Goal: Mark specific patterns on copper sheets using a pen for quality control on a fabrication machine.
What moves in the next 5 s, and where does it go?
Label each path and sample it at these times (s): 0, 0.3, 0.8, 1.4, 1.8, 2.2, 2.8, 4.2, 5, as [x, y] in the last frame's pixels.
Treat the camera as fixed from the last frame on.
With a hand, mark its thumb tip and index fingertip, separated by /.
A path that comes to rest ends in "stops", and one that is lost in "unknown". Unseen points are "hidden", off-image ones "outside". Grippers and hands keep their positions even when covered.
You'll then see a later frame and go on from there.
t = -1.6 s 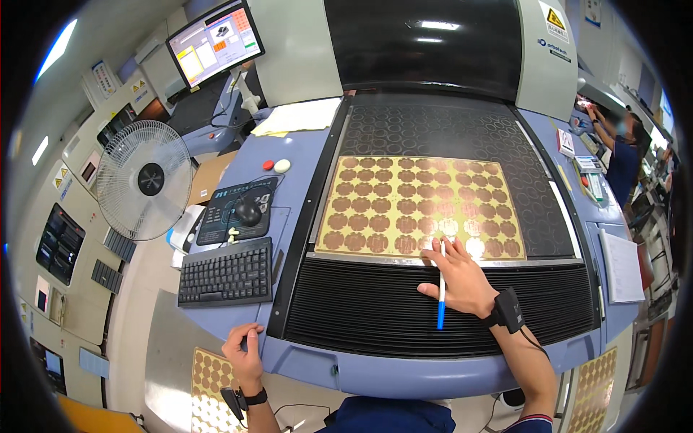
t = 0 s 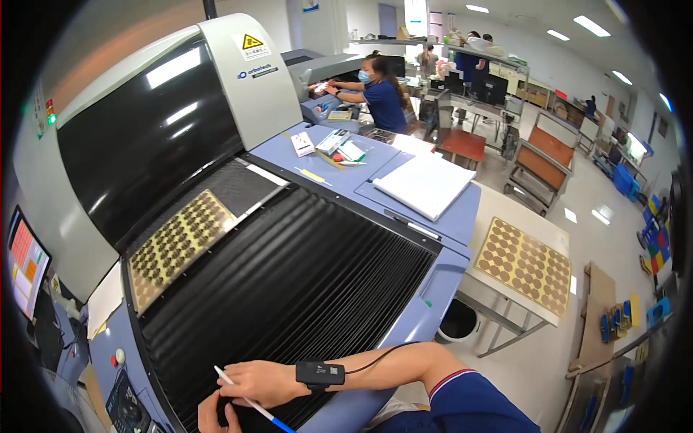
left hand: [225, 403]/[216, 390] [235, 410]/[225, 398] [241, 412]/[231, 397] stops
right hand: [237, 403]/[229, 393] [245, 408]/[231, 395] [240, 408]/[242, 397] stops

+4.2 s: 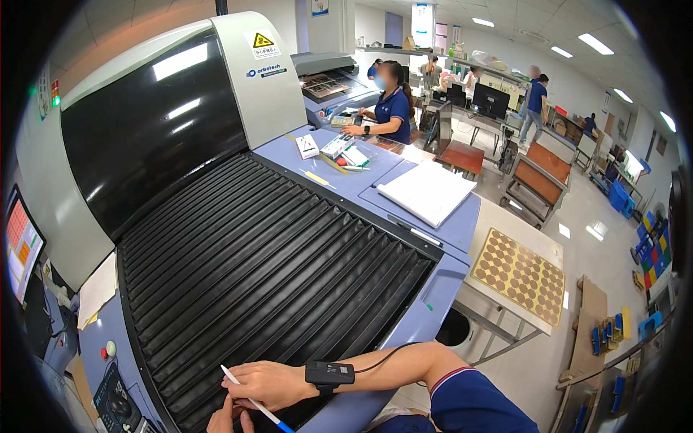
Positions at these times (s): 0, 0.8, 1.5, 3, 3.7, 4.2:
white pen with blue cap: [258, 402] [261, 405] [261, 405] [275, 296] [273, 265] [278, 344]
copper sheet with circle patterns: hidden hidden hidden [190, 292] [188, 327] [186, 328]
left hand: [242, 411]/[231, 395] [242, 413]/[230, 395] [241, 412]/[230, 394] [157, 390]/[134, 378] [196, 378]/[167, 363] [205, 384]/[178, 375]
right hand: [239, 405]/[242, 394] [239, 404]/[243, 394] [239, 406]/[242, 395] [253, 287]/[249, 274] [248, 297]/[245, 312] [256, 351]/[246, 324]

